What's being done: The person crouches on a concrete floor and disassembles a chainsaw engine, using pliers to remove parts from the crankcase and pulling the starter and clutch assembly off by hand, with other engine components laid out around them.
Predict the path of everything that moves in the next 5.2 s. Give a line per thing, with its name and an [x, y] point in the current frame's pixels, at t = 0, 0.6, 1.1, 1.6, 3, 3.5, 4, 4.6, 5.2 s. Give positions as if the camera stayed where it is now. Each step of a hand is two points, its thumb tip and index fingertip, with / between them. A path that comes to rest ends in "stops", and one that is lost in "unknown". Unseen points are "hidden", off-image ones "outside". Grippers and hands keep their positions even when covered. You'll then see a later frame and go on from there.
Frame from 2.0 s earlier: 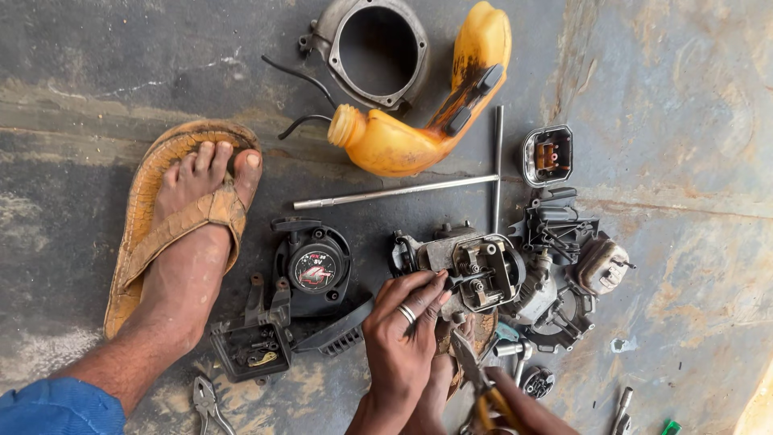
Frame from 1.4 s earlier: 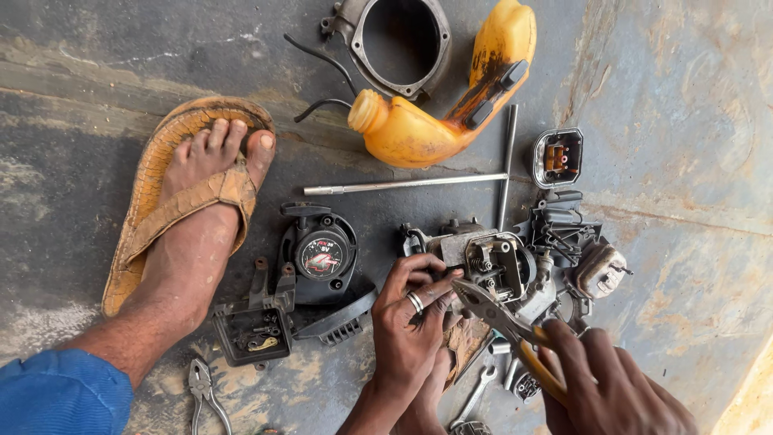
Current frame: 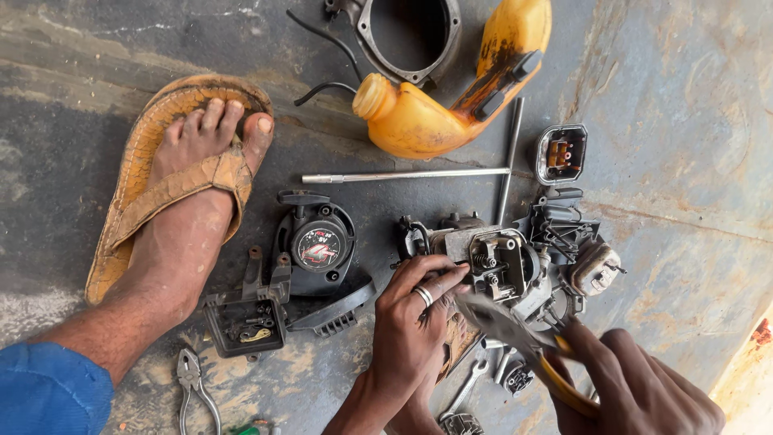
yellow-handled pliers: [531, 344] [569, 336] [549, 328] [548, 353] [620, 415] [602, 332] [730, 402] outside [687, 297]
engine block with exposed valves: [483, 263] [471, 266] [499, 263] [485, 266] [514, 268] [538, 254] [679, 271] outside [673, 251]
thin dark metal rod: hidden hidden hidden hidden [502, 275] [525, 265] [660, 254] outside [724, 249]
left hand: [445, 295]/[462, 265] [450, 289]/[455, 269] [477, 288]/[484, 268] [455, 290]/[469, 270] [484, 289]/[494, 270] [499, 283]/[512, 261] [657, 288]/[656, 267] outside [708, 247]/[724, 227]
right hand: [556, 367]/[574, 325] [576, 370]/[602, 323] [583, 375]/[591, 325] [578, 383]/[592, 336] [588, 378]/[615, 347] [617, 388]/[647, 360] [704, 401]/[733, 406] outside [666, 313]/[655, 302]

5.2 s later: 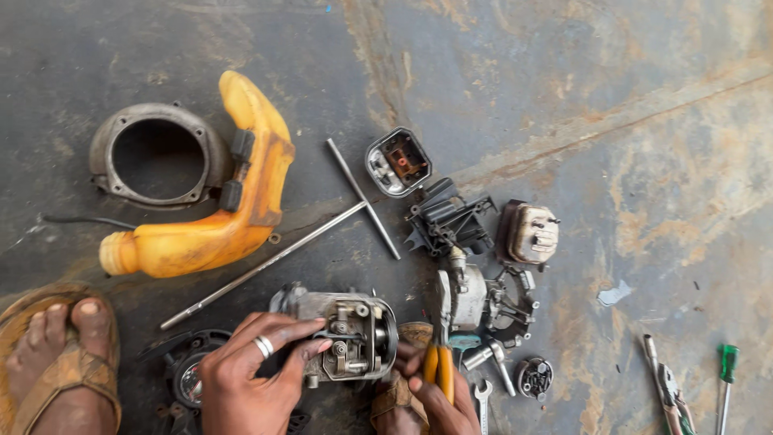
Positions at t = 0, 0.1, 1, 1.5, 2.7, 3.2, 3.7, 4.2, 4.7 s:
yellow-handled pliers: [442, 343] [433, 356] [400, 355] [391, 349] [384, 322] [382, 341] [372, 330] [393, 305] [370, 330]
engine block with exposed valves: [342, 335] [345, 347] [266, 362] [226, 370] [249, 365] [252, 362] [257, 361] [254, 363] [246, 362]
thin dark metal rod: [337, 336] [337, 346] [263, 356] [220, 352] [244, 346] [244, 343] [250, 342] [243, 345] hidden
left hand: [315, 345]/[313, 318] [323, 343]/[315, 317] [260, 362]/[244, 336] [221, 366]/[205, 322] [243, 357]/[234, 322] [246, 357]/[237, 315] [250, 356]/[243, 318] [248, 355]/[240, 322] [250, 364]/[240, 316]
right hand: [413, 383]/[408, 370] [414, 393]/[404, 372] [442, 396]/[401, 321] [428, 389]/[403, 328] [391, 353]/[391, 293] [405, 372]/[401, 341] [415, 355]/[408, 310] [376, 331]/[390, 284] [413, 353]/[394, 311]

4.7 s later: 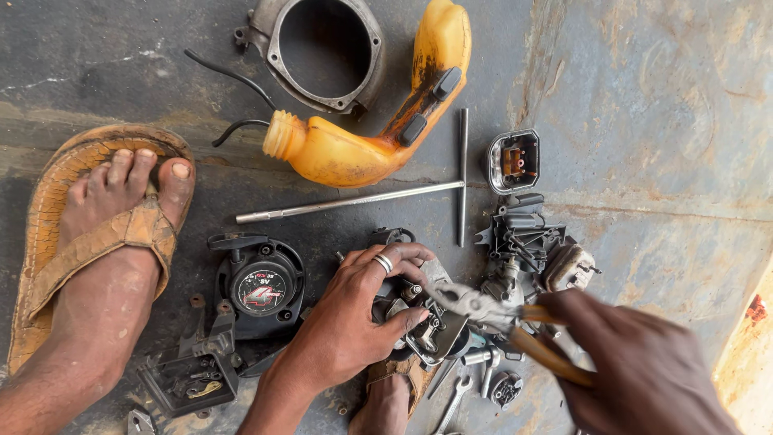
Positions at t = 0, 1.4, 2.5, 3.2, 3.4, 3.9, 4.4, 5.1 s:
yellow-handled pliers: [510, 321] [499, 323] [573, 324] [595, 334] [533, 324] [699, 299] [503, 319] [568, 358]
thin dark metal rod: hidden hidden [409, 286] [412, 286] [410, 286] [412, 284] [401, 278] [427, 290]
left hand: [424, 316]/[427, 267] [419, 312]/[429, 282] [420, 312]/[419, 285] [421, 310]/[419, 285] [415, 310]/[416, 278] [415, 308]/[417, 269] [413, 301]/[411, 259] [423, 304]/[433, 274]
right hand: [562, 361]/[546, 316] [575, 380]/[550, 320] [554, 329]/[564, 294] [550, 327]/[565, 309] [585, 371]/[580, 324] [587, 323]/[612, 313] [571, 373]/[551, 315] [566, 385]/[588, 348]

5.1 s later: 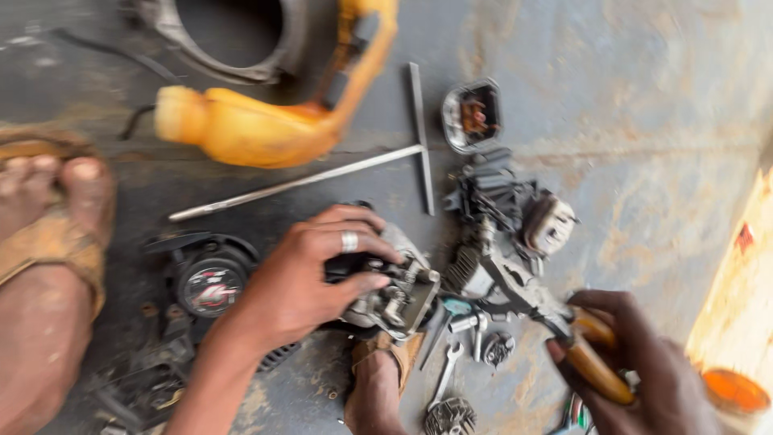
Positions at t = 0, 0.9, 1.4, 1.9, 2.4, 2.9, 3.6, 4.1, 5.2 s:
yellow-handled pliers: [560, 324] [455, 344] [427, 339] [426, 338] [425, 337] [416, 336] [415, 332] [413, 329] [392, 325]
engine block with exposed valves: [391, 290] [408, 285] [396, 287] [396, 284] [390, 282] [381, 270] stops
thin dark metal rod: [389, 273] [422, 287] [410, 286] [409, 284] [402, 281] [406, 284] [401, 282] [401, 276] [389, 267]
left hand: [386, 289]/[395, 253] [395, 289]/[413, 268] [391, 282]/[399, 256] [383, 279]/[404, 261] [377, 278]/[403, 261] [377, 284]/[396, 267] [367, 279]/[388, 265] [366, 271]/[390, 260] [346, 273]/[378, 247]
right hand: [560, 353]/[581, 310] [448, 372]/[447, 342] [425, 364]/[423, 343] [425, 365]/[419, 340] [424, 362]/[418, 339] [417, 362]/[414, 337] [414, 358]/[409, 333] [413, 353]/[411, 327] [389, 343]/[398, 317]

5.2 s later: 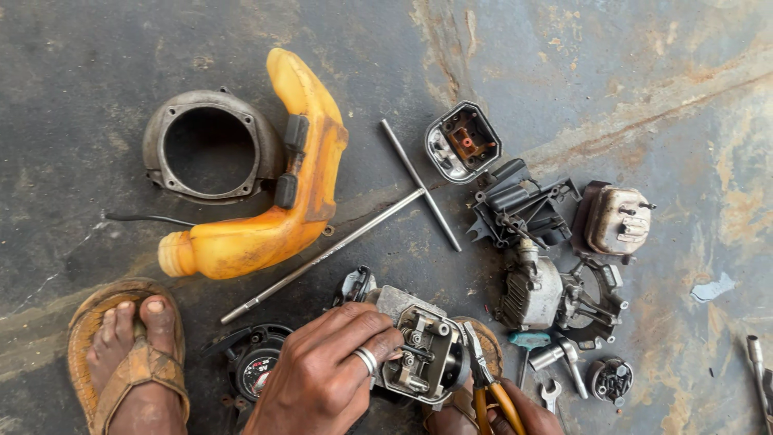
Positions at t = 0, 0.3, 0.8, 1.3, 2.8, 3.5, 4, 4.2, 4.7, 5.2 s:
yellow-handled pliers: [486, 382] [477, 381] [475, 375] [478, 376] [514, 370] [418, 371] [503, 335] [538, 349] [515, 385] [514, 372]
engine block with exposed valves: [413, 346] [413, 346] [413, 346] [413, 346] [403, 341] [384, 330] [395, 344] stops
thin dark metal rod: [414, 352] [417, 349] [412, 341] [411, 341] [395, 344] [347, 330] [316, 321] [298, 322] hidden hidden
left hand: [368, 368]/[394, 332] [370, 355]/[398, 333] [367, 342]/[397, 326] [349, 350]/[391, 324] [374, 347]/[372, 324] [351, 382]/[350, 318] [298, 338]/[302, 307] [273, 319]/[270, 299] outside outside
right hand: [486, 405]/[492, 370] [484, 410]/[484, 369] [482, 404]/[473, 370] [486, 403]/[477, 374] [517, 400]/[516, 343] [465, 401]/[441, 333] [543, 381]/[518, 303] [544, 388]/[547, 338] [514, 417]/[528, 370] [512, 408]/[526, 357]

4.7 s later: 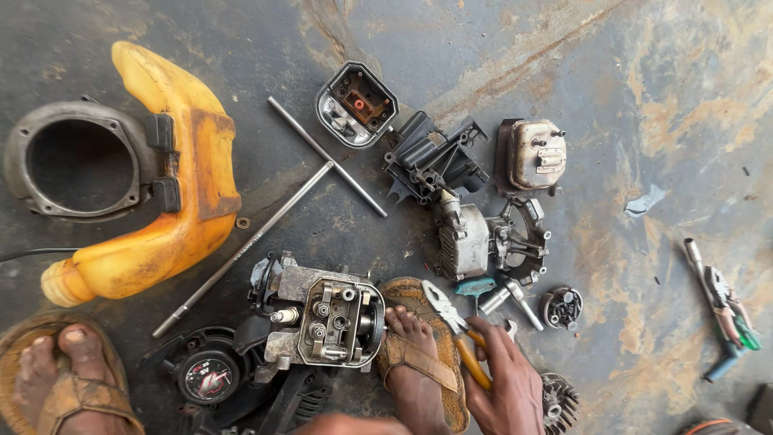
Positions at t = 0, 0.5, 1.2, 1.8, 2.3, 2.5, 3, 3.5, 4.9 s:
yellow-handled pliers: [461, 331] [462, 319] [452, 314] [448, 315] [450, 316] stops
thin dark metal rod: hidden hidden [294, 345] [303, 322] [319, 321] [318, 322] [318, 325] [319, 327] [330, 325]
left hand: outside outside [240, 373]/[262, 345] [246, 371]/[275, 321] [265, 368]/[293, 328] [262, 362]/[296, 327] [270, 358]/[299, 332] [276, 358]/[304, 333] [293, 354]/[305, 321]
right hand: [464, 362]/[472, 315] [465, 353]/[471, 302] [455, 350]/[462, 302] [451, 349]/[455, 298] [452, 348]/[456, 298] stops

